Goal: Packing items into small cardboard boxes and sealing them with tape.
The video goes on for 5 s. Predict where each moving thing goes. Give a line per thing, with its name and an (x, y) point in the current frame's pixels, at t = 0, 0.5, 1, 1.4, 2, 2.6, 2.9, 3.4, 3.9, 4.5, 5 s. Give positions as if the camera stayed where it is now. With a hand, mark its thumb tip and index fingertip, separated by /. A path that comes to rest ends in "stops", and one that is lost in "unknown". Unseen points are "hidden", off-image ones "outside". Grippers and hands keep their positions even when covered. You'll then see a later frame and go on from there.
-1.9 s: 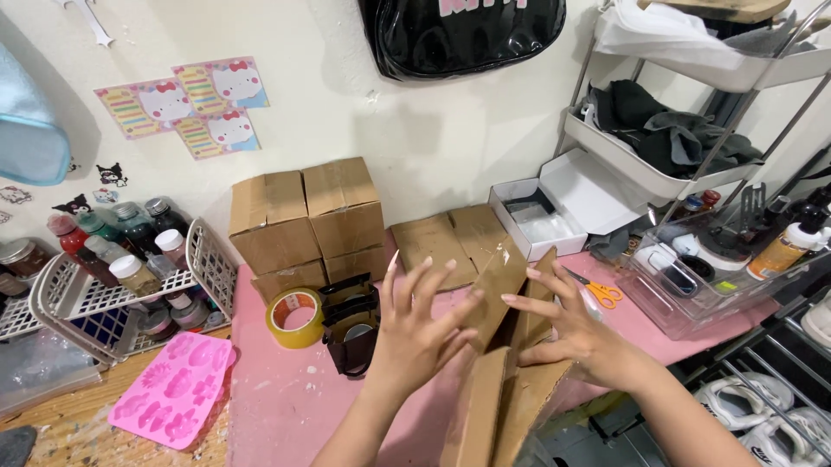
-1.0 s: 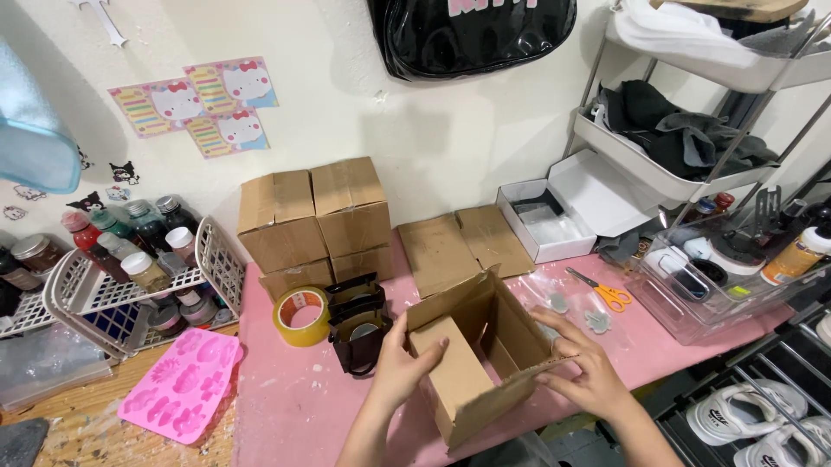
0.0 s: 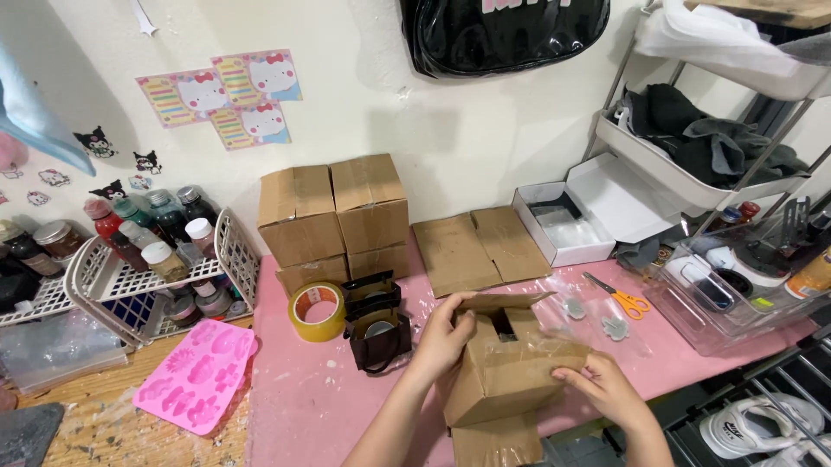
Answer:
small brown cardboard box: (506, 366) (498, 358) (480, 361) (478, 361) (476, 360) (481, 358) (486, 356) (487, 363) (484, 370) stops
left hand: (475, 314)/(481, 299) (461, 321)/(477, 294) (432, 336)/(458, 324) (459, 350)/(460, 341) (454, 335)/(437, 330) (429, 339)/(436, 336) (428, 338)/(432, 345) (446, 338)/(456, 349) (451, 354)/(455, 360) (446, 370)/(457, 371) (438, 374)/(434, 370)
right hand: (561, 375)/(558, 371) (545, 362)/(543, 340) (515, 349)/(513, 341) (521, 332)/(522, 314) (511, 330)/(520, 323) (526, 325)/(527, 320) (534, 322)/(535, 315) (536, 336)/(540, 331) (534, 341)/(539, 334) (531, 342)/(536, 335) (534, 359)/(539, 359)

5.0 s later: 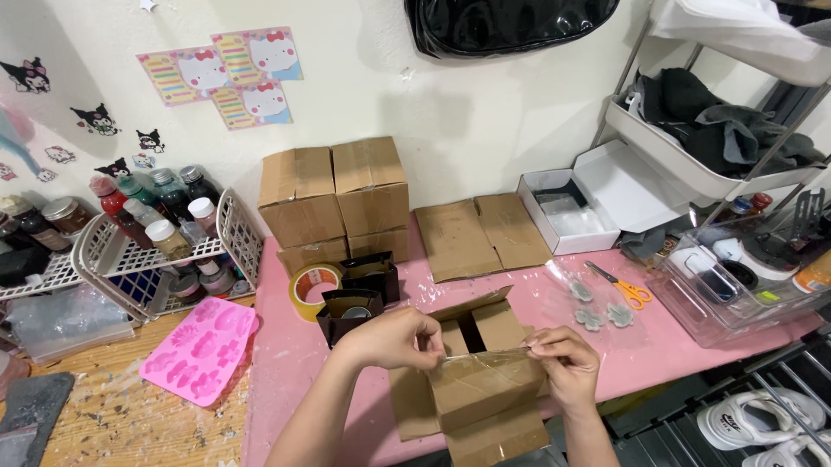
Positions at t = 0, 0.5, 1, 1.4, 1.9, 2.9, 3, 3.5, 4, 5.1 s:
small brown cardboard box: (480, 363) (477, 362) (477, 361) (478, 360) (477, 356) (478, 347) (477, 348) (474, 345) (481, 346) (490, 349)
left hand: (435, 363)/(432, 359) (447, 354)/(455, 348) (451, 354)/(443, 343) (446, 345)/(443, 342) (447, 344)/(437, 346) (443, 345)/(436, 323) (444, 345)/(435, 322) (446, 345)/(439, 324) (448, 346)/(441, 326) (483, 329)/(445, 311)
right hand: (533, 352)/(538, 352) (527, 342)/(531, 335) (516, 329)/(531, 290) (512, 323)/(513, 318) (514, 320)/(517, 318) (476, 351)/(475, 339) (473, 353)/(469, 343) (503, 316)/(507, 307) (506, 302)/(514, 308) (498, 317)/(524, 308)

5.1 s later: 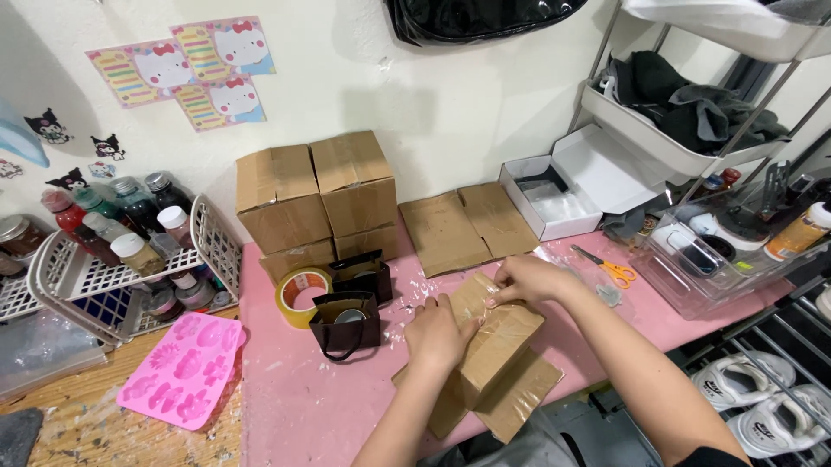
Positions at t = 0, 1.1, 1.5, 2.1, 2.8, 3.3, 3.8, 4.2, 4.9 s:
small brown cardboard box: (487, 340) (486, 345) (479, 338) (500, 326) (489, 333) (448, 334) (472, 342) (500, 341) (488, 323)
left hand: (479, 321)/(440, 305) (472, 324)/(451, 298) (456, 342)/(432, 298) (427, 368)/(423, 326) (502, 354)/(512, 332) (460, 352)/(452, 313) (439, 352)/(433, 312) (439, 292)/(437, 293) (441, 342)/(445, 343)
right hand: (492, 307)/(517, 296) (497, 306)/(506, 304) (513, 284)/(506, 283) (570, 391)/(566, 370) (509, 316)/(502, 299) (478, 311)/(468, 283) (489, 335)/(487, 265) (528, 340)/(538, 286) (484, 275)/(486, 271)

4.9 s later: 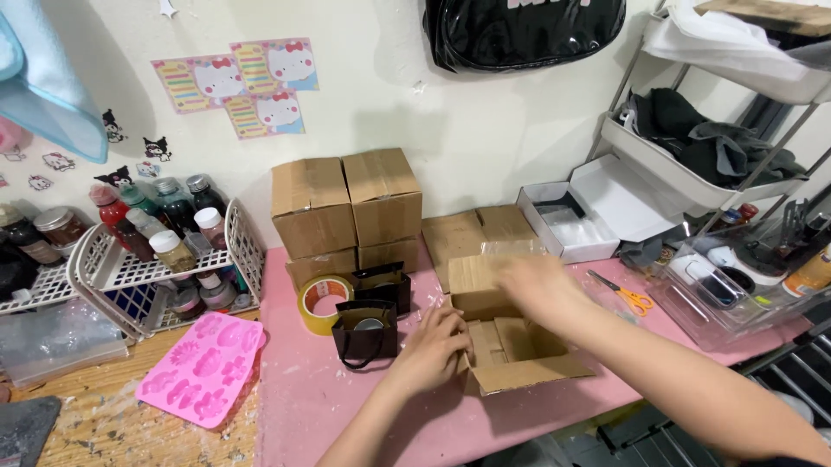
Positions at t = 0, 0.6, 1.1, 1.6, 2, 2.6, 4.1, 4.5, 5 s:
small brown cardboard box: (506, 335) (501, 335) (503, 334) (511, 318) (518, 318) (506, 305) (507, 313) (508, 310) (491, 311)
small black gift bag with a tin: (382, 285) (395, 243) (495, 299) (483, 330) (491, 328) (481, 320) (492, 330) stops
gray flower in a clear packet: (602, 317) (602, 317) (602, 317) (602, 317) (602, 317) (602, 317) (602, 317) (605, 309) (538, 252)
left hand: (459, 350)/(462, 351) (458, 354)/(462, 351) (497, 383)/(459, 314) (489, 360)/(467, 339) (481, 354)/(464, 334) (475, 347)/(457, 329) (495, 302)/(497, 294) (492, 309)/(495, 306) (495, 312)/(500, 309)
right hand: (503, 287)/(506, 285) (424, 256)/(425, 245) (505, 326)/(526, 333) (502, 344)/(504, 341) (627, 299)/(631, 294) (619, 323)/(645, 312) (596, 309)/(603, 290) (601, 317)/(603, 309) (553, 267)/(560, 263)

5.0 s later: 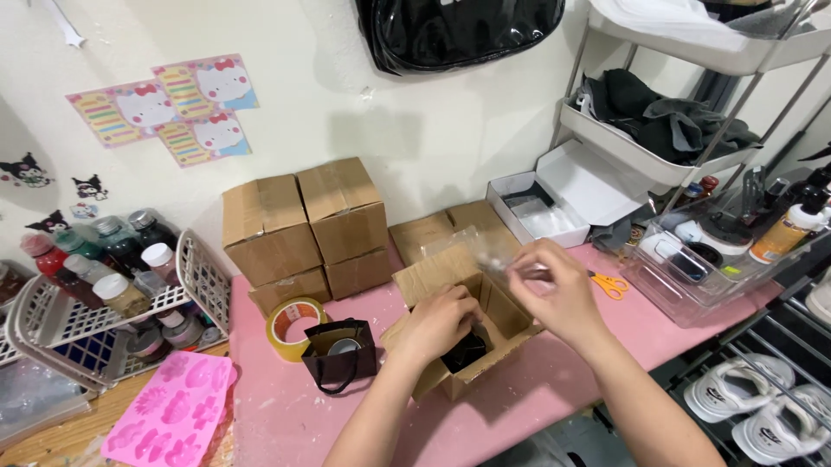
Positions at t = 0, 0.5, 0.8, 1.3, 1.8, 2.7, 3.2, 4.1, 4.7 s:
small brown cardboard box: (462, 324) (465, 328) (466, 330) (468, 332) (466, 328) (470, 352) (464, 350) (471, 350) (476, 345)
gray flower in a clear packet: (493, 263) (486, 321) (483, 320) (481, 323) (478, 324) hidden hidden hidden hidden
left hand: (467, 324)/(472, 320) (465, 326)/(469, 319) (469, 327)/(472, 304) (462, 316)/(459, 293) (407, 313)/(394, 308) (419, 353)/(441, 333) (458, 363)/(398, 309) (456, 348)/(437, 315) (494, 369)/(472, 318)
right hand: (515, 273)/(521, 269) (500, 328)/(499, 320) (494, 344)/(486, 306) (497, 342)/(479, 306) (549, 293)/(544, 270) (496, 351)/(503, 341) (489, 348)/(535, 283) (494, 330)/(480, 322) (509, 332)/(491, 318)

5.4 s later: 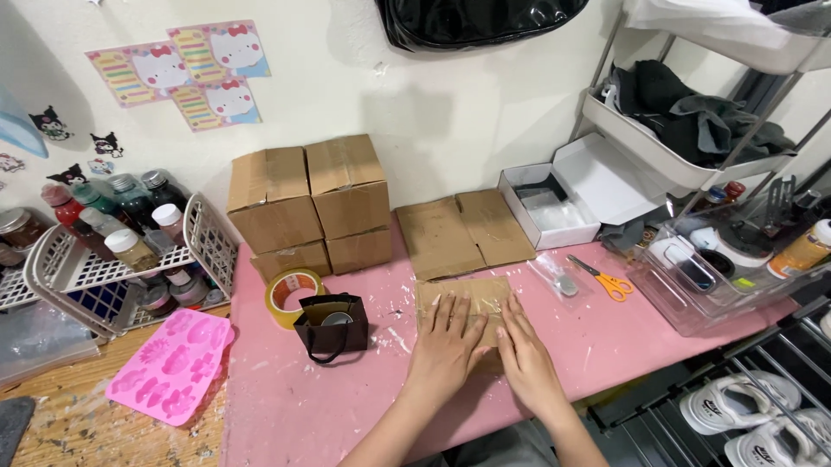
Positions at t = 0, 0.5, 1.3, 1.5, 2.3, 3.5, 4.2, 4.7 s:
small brown cardboard box: (467, 324) (467, 321) (466, 321) (467, 317) (463, 318) (455, 337) stops
left hand: (487, 349)/(483, 310) (495, 347)/(489, 312) (499, 355)/(484, 315) (502, 352)/(481, 320) (500, 357)/(501, 336) (450, 316)/(437, 277) stops
right hand: (502, 333)/(506, 302) (499, 314)/(511, 298) (496, 314)/(512, 319) (503, 305)/(510, 322) (509, 327)/(504, 351) (457, 379)/(457, 351) (476, 370)/(461, 354) (467, 376)/(460, 355)

